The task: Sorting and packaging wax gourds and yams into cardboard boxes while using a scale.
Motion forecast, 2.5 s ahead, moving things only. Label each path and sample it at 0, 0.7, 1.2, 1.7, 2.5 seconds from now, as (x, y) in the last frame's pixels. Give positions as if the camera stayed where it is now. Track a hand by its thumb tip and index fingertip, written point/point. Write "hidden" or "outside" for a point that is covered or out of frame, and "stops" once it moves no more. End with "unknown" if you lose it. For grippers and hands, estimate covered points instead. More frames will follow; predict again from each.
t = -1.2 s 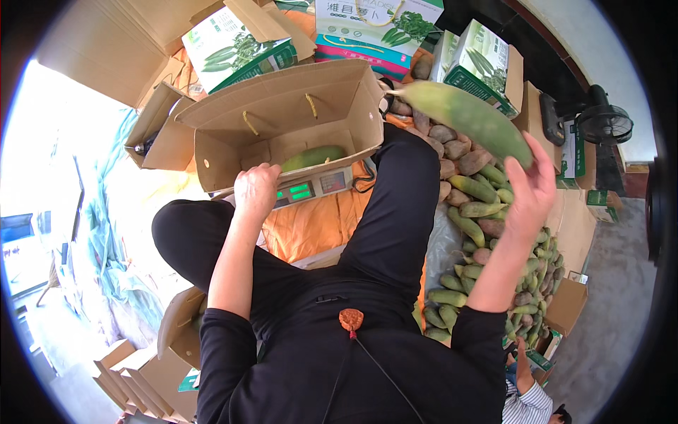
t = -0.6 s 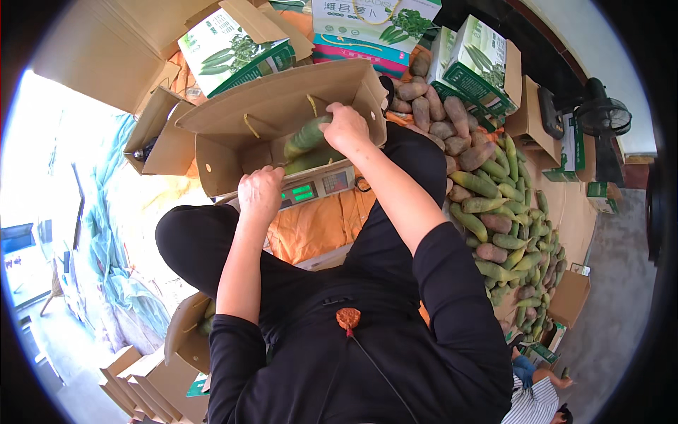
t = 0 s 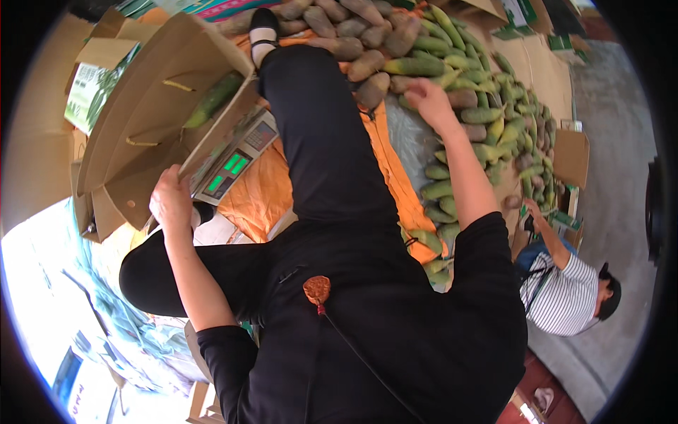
plump light green gourd: (426, 241) (426, 241) (422, 239) (418, 237) outside
left hand: (185, 179)/(179, 169) (181, 180)/(175, 173) (181, 180)/(176, 172) (191, 182)/(189, 175) (194, 183)/(196, 177)
right hand: (407, 94)/(408, 85) (388, 232)/(384, 223) (392, 227)/(391, 220) (408, 212)/(410, 203) outside

